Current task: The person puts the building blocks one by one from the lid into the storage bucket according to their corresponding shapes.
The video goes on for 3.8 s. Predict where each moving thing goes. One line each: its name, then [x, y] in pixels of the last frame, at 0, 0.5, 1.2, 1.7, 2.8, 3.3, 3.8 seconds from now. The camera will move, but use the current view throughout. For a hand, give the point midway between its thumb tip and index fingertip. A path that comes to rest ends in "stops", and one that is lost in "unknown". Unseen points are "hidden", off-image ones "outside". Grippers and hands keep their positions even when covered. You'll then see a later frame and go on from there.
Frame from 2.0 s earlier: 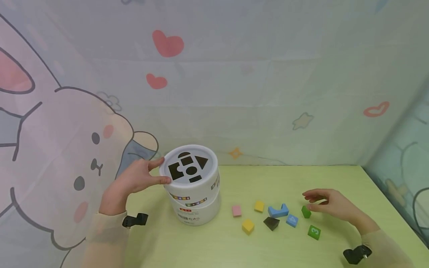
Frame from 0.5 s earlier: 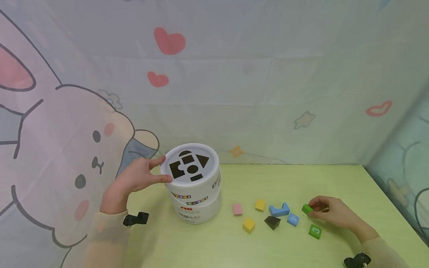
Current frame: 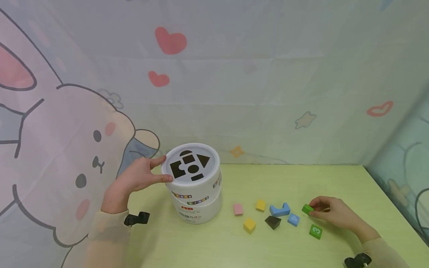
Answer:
green block: [308, 210] [308, 210] [308, 210] [308, 209] [262, 182] [240, 177] [217, 174]

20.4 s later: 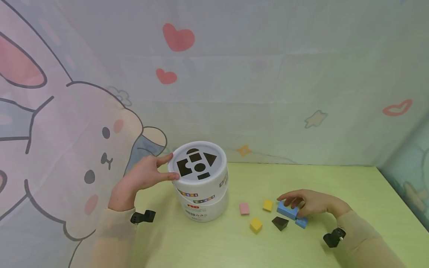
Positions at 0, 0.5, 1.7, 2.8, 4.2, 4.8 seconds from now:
blue arch block: [288, 211] [287, 211] [284, 200] [247, 173] [201, 163] [191, 165]
right hand: [281, 204] [281, 204] [280, 194] [246, 169] [204, 160] [193, 161]

